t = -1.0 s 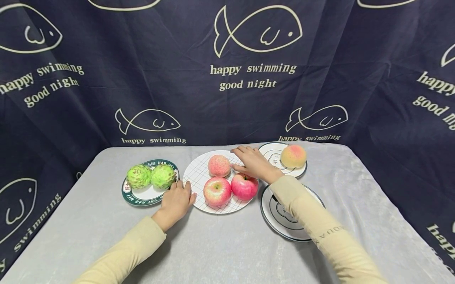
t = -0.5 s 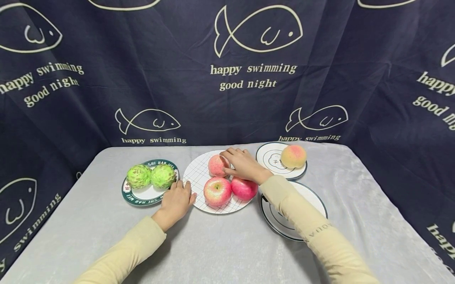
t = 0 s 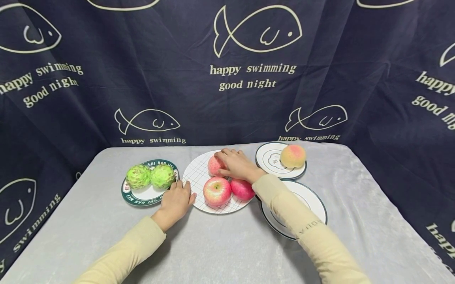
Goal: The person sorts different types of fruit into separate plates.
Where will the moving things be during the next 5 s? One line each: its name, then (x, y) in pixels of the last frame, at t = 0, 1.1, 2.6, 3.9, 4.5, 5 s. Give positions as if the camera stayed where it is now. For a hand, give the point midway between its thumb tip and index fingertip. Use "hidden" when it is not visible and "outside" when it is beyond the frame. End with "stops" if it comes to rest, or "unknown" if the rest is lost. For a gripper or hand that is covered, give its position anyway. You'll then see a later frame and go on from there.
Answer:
pink peach: (218, 166) (219, 166) (220, 164) (243, 156) (257, 153) (266, 154)
right hand: (220, 165) (216, 166) (218, 166) (240, 156) (254, 154) (265, 153)

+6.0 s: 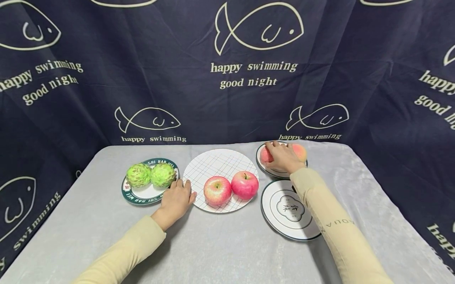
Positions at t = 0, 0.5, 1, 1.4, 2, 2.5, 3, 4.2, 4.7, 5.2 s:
right hand: (271, 155) (271, 154) (271, 154) (270, 153) (268, 151) (266, 154) (259, 162) (242, 182) (241, 185) (241, 186)

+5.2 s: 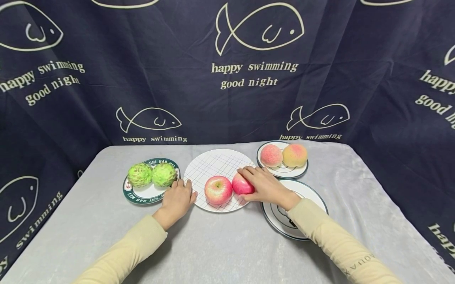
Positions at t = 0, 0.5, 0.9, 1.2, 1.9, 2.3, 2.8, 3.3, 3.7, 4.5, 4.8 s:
deep red apple: (245, 184) (245, 184) (251, 181) (257, 181) (275, 182) (286, 184) (298, 186) stops
right hand: (242, 186) (243, 185) (249, 182) (255, 181) (274, 182) (284, 183) (296, 187) (298, 188) stops

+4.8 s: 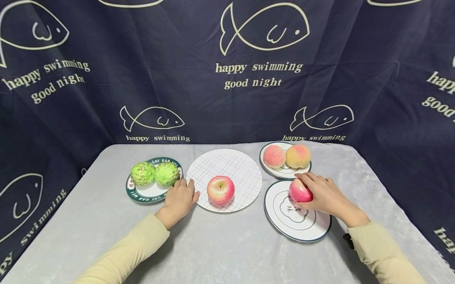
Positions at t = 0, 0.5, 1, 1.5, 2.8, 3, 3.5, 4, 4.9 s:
right hand: (301, 191) (300, 189) (294, 186) (281, 184) (243, 190) (237, 189) (225, 192) (219, 194) (218, 195)

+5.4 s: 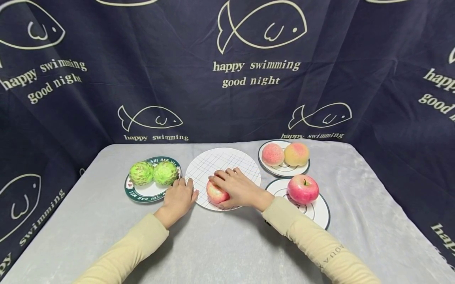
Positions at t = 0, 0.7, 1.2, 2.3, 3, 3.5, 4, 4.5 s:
red and pale yellow apple: (220, 191) (227, 188) (238, 185) (267, 187) (276, 198) (279, 201) stops
right hand: (218, 194) (225, 191) (235, 188) (265, 190) (275, 200) (278, 203) stops

